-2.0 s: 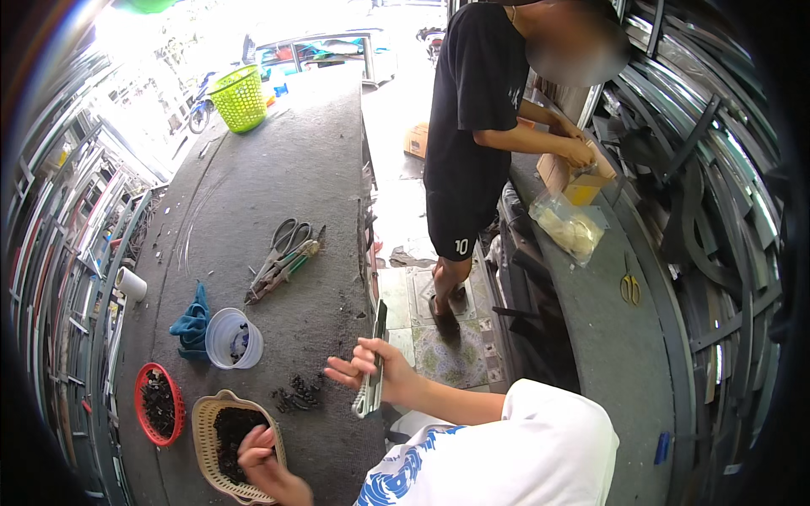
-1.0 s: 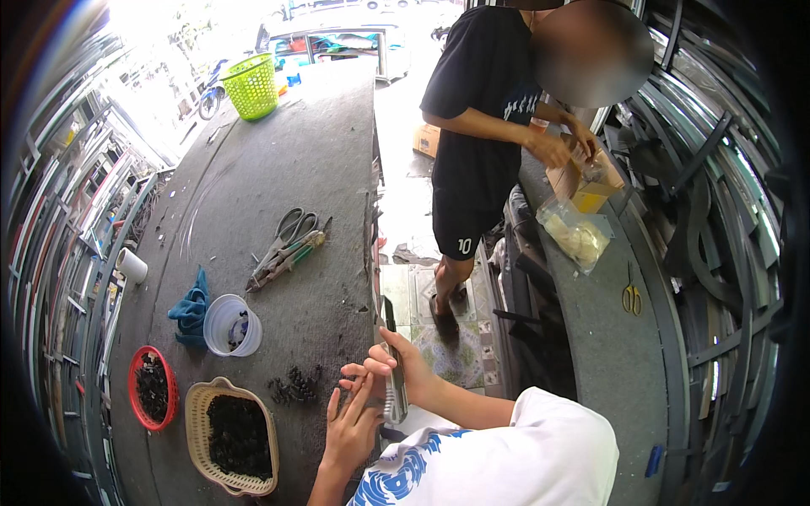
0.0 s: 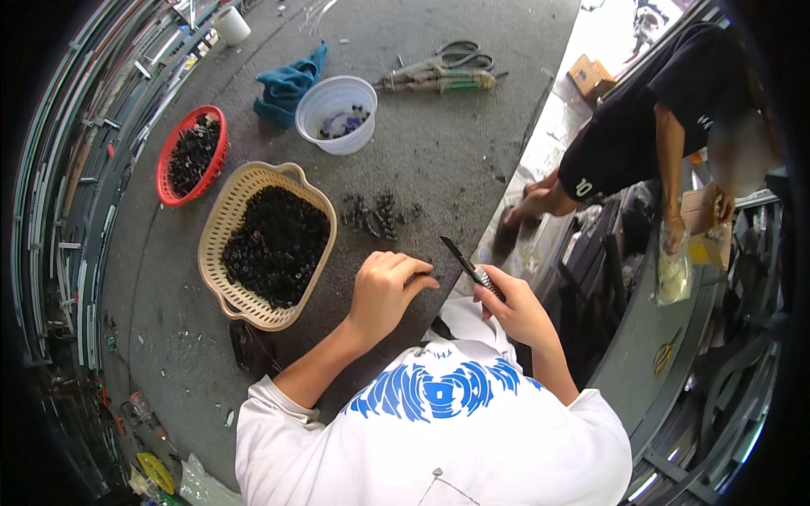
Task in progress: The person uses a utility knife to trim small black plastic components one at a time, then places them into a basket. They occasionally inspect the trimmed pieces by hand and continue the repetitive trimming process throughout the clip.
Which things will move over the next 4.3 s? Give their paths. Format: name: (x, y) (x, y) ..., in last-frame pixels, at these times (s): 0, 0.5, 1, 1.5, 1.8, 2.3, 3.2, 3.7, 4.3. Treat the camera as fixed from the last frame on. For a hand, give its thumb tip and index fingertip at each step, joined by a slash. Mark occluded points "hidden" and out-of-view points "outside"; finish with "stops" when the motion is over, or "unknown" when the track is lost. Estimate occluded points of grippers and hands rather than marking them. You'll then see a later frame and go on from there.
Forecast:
utility knife with black blade: (478, 275) (473, 298) (488, 282) (465, 307) (461, 310) (460, 312) (456, 315) (456, 315) (484, 291)
small black plastic component: (429, 268) (422, 274) (426, 274) (424, 275) (423, 275) (425, 275) (423, 277) (422, 276) (297, 215)
left hand: (432, 284)/(426, 270) (416, 286)/(423, 280) (425, 282)/(421, 268) (419, 283)/(415, 274) (421, 283)/(415, 275) (421, 283)/(414, 277) (419, 285)/(413, 278) (419, 284)/(412, 279) (293, 228)/(283, 216)
right hand: (475, 290)/(471, 273) (464, 305)/(479, 307) (476, 289)/(483, 287) (461, 319)/(469, 315) (458, 320)/(467, 315) (453, 322)/(464, 318) (452, 324)/(468, 322) (453, 322)/(467, 320) (474, 298)/(482, 299)

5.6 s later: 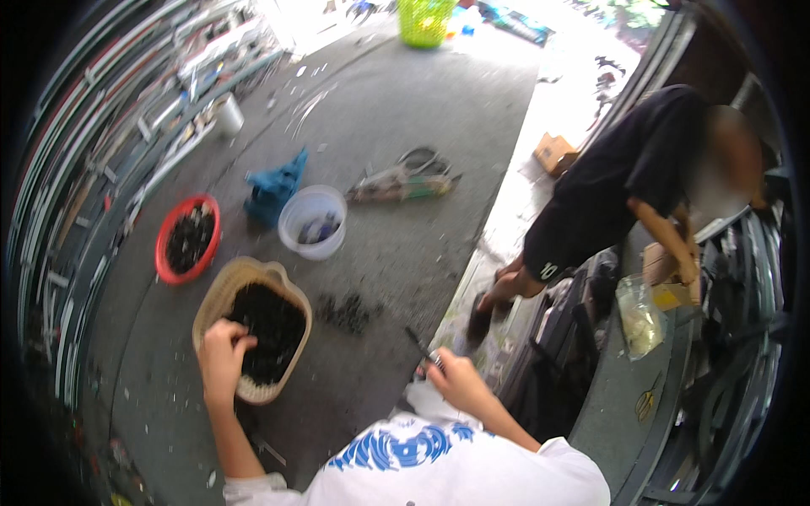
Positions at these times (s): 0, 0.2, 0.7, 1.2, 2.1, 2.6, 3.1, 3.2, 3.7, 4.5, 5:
utility knife with black blade: (432, 358) (435, 346) (428, 342) (434, 345) (433, 366) (419, 391) (419, 393) (417, 395) (411, 396) (428, 387) (432, 380)
small black plastic component: hidden (247, 329) (377, 359) (373, 355) (381, 368) (379, 368) (379, 370) (378, 369) (377, 371) (364, 345) hidden
left hand: (253, 341)/(244, 334) (246, 338)/(240, 333) (360, 366)/(366, 354) (374, 368)/(371, 355) (374, 375)/(372, 364) (376, 375)/(369, 368) (377, 376)/(368, 370) (376, 376)/(368, 369) (375, 376)/(367, 371) (363, 356)/(357, 339) (259, 354)/(249, 342)
right hand: (427, 367)/(437, 365) (429, 354)/(438, 355) (423, 353)/(429, 350) (428, 353)/(436, 354) (430, 377)/(433, 373) (414, 401)/(424, 397) (411, 400)/(422, 398) (411, 402)/(423, 401) (413, 406)/(426, 401) (419, 394)/(429, 395) (424, 388)/(429, 389)

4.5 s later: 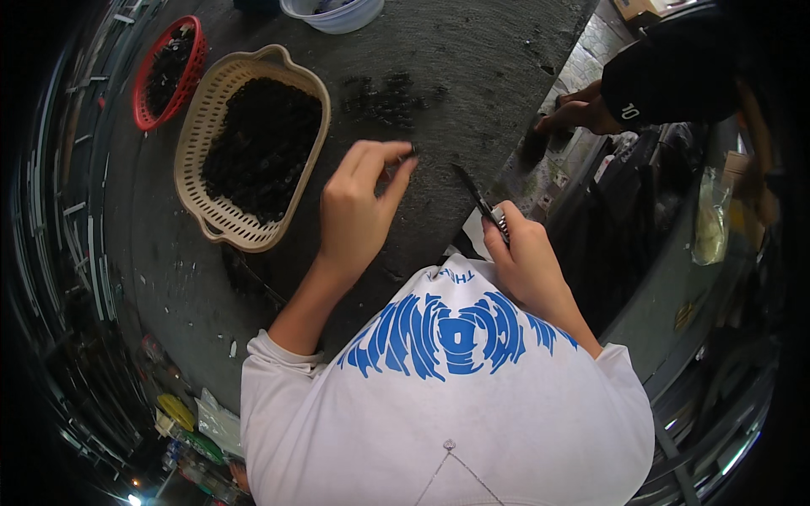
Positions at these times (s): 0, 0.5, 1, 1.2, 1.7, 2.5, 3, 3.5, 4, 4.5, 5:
utility knife with black blade: (496, 219) (503, 209) (504, 207) (502, 209) (497, 220) (462, 234) (462, 229) (467, 220) (482, 231) (457, 234) (485, 204)
small black plastic component: hidden hidden hidden (234, 146) (428, 205) (422, 206) (420, 204) (421, 209) (425, 208) (418, 209) hidden
left hand: (411, 167)/(403, 141) (260, 181)/(247, 168) (236, 179)/(229, 157) (228, 160)/(215, 132) (444, 218)/(431, 188) (414, 213)/(413, 205) (406, 211)/(410, 200) (410, 219)/(413, 204) (420, 220)/(415, 206) (411, 218)/(408, 208) (330, 106)/(320, 86)
right hand: (483, 227)/(495, 229) (491, 220)/(496, 221) (491, 217)/(497, 221) (489, 217)/(496, 222) (487, 231)/(496, 230) (466, 251)/(482, 247) (464, 246)/(478, 243) (465, 238)/(478, 234) (479, 243)/(495, 244) (465, 256)/(480, 243) (482, 221)/(496, 217)

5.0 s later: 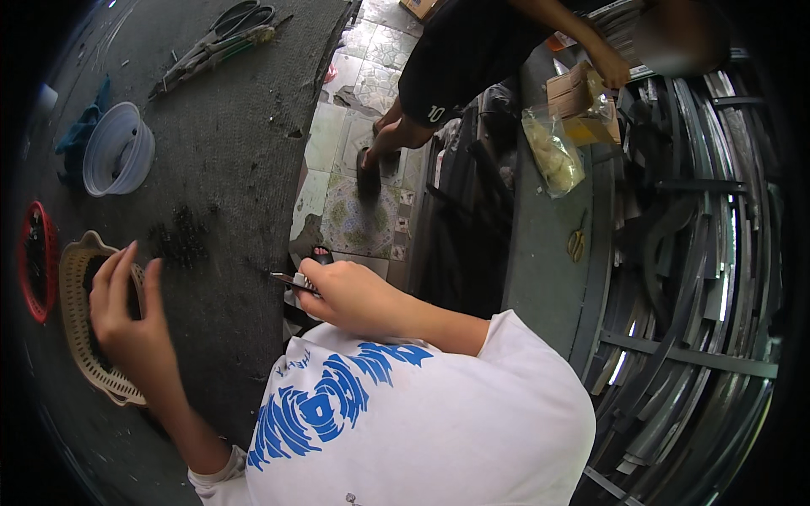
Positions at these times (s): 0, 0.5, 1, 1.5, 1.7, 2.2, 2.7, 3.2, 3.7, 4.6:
utility knife with black blade: (297, 282) (290, 284) (289, 284) (288, 282) (285, 284) (283, 288) (278, 286) (269, 306) (238, 315) (237, 305)
small black plastic component: hidden hidden hidden hidden hidden (216, 302) (202, 304) (197, 291) (184, 290) (184, 287)
left hand: (141, 268)/(129, 254) (122, 360)/(115, 358) (117, 357)/(107, 344) (92, 340)/(90, 332) (85, 337)/(86, 333) (214, 313)/(208, 298) (205, 304)/(196, 296) (202, 293)/(191, 286) (190, 288)/(180, 279) (189, 284)/(180, 274)
right hand: (301, 298)/(314, 287) (293, 300)/(305, 288) (293, 302)/(306, 289) (292, 301)/(305, 289) (291, 302)/(303, 292) (292, 306)/(305, 299) (282, 305)/(295, 294) (254, 306)/(263, 325) (225, 302)/(227, 319) (223, 294)/(224, 309)

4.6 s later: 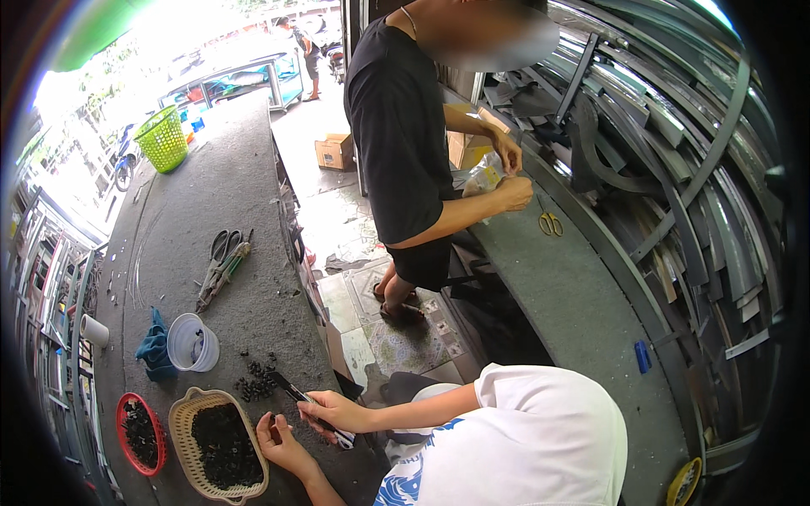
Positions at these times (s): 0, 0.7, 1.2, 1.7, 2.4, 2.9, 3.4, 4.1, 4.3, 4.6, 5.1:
utility knife with black blade: (313, 409) (310, 407) (312, 411) (312, 411) (310, 411) (311, 410) (310, 410) (315, 409) (316, 406) (314, 403) (340, 401)
small black plastic component: (273, 419) (268, 421) (267, 421) (270, 419) (273, 419) (273, 419) (272, 418) (275, 415) (283, 414) (277, 407) (309, 418)
left hand: (276, 414)/(268, 413) (269, 418)/(264, 414) (271, 418)/(266, 415) (274, 417)/(267, 415) (275, 416)/(269, 416) (276, 417)/(269, 416) (276, 416)/(269, 415) (278, 416)/(268, 408) (281, 416)/(279, 410) (280, 414)/(273, 404) (313, 425)/(302, 415)
right hand: (299, 402)/(306, 417) (299, 405)/(307, 418) (298, 408)/(306, 419) (298, 409)/(305, 419) (298, 409)/(305, 420) (299, 410)/(305, 420) (298, 409)/(306, 420) (303, 408)/(309, 417) (307, 405)/(311, 416) (308, 404)/(312, 414) (333, 403)/(341, 413)

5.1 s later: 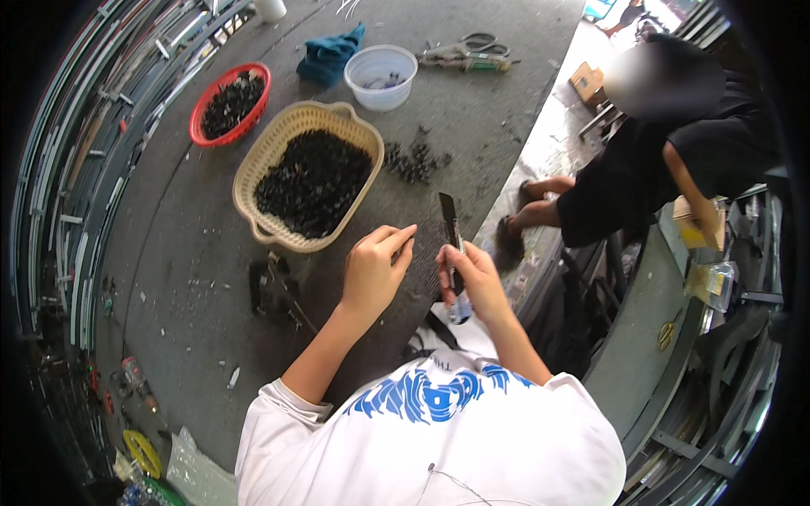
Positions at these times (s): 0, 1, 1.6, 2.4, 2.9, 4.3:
utility knife with black blade: (454, 253) (458, 297) (449, 298) (456, 304) (445, 297) (476, 280)
small black plastic component: (413, 235) (423, 262) (422, 265) (415, 264) (415, 263) hidden
left hand: (408, 244)/(412, 227) (419, 268)/(414, 263) (419, 270)/(414, 265) (413, 270)/(406, 260) (414, 270)/(406, 261) (400, 252)/(396, 241)
right hand: (449, 248)/(441, 262) (452, 303)/(459, 304) (450, 309)/(459, 308) (449, 308)/(456, 309) (446, 309)/(457, 308) (466, 290)/(471, 295)

